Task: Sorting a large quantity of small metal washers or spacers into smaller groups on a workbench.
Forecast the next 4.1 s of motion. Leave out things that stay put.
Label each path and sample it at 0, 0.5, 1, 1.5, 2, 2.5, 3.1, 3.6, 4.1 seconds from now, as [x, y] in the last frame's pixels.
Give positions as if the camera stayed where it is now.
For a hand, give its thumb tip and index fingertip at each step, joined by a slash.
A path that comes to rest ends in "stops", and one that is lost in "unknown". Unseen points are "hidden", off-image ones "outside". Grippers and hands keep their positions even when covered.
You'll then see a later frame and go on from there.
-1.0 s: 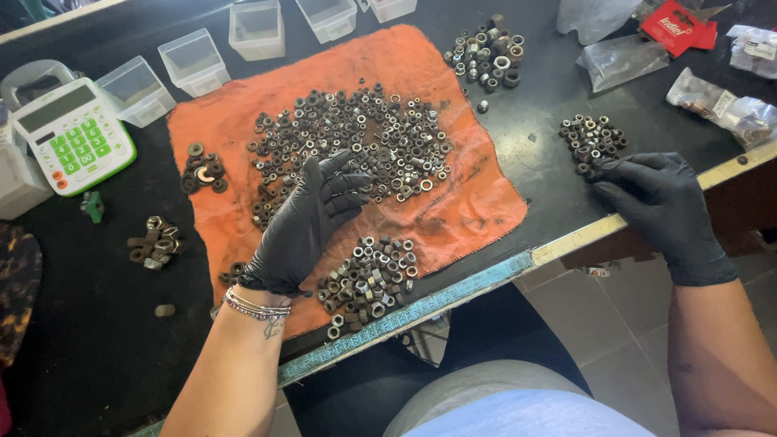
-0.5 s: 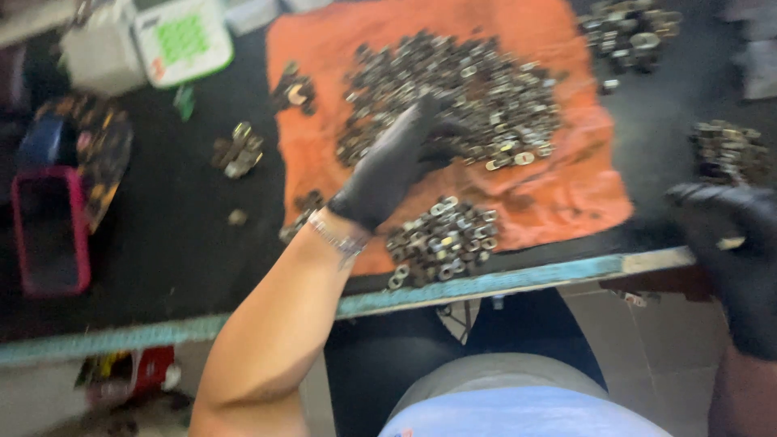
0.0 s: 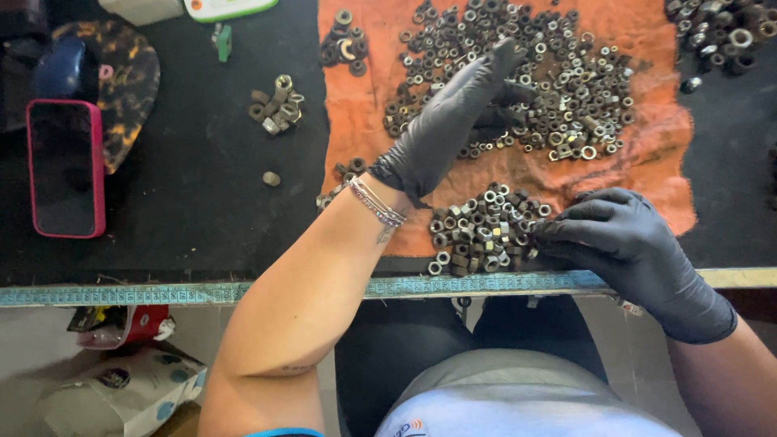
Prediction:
small dark hex nut: [538, 228] [538, 228] [538, 227] [543, 232] [506, 255] [514, 246] [506, 252] [504, 256] [509, 260]
left hand: [499, 59]/[522, 58] [504, 59]/[537, 66] [496, 57]/[535, 57] [489, 57]/[513, 33] [496, 52]/[522, 50] [500, 53]/[524, 49] [501, 59]/[521, 35] stops
right hand: [552, 254]/[541, 232] [557, 249]/[545, 230] [556, 248]/[546, 231] [567, 244]/[550, 232] [525, 269]/[519, 250] [520, 272]/[534, 239] [513, 269]/[526, 250] [511, 262]/[519, 248] [531, 279]/[523, 252]

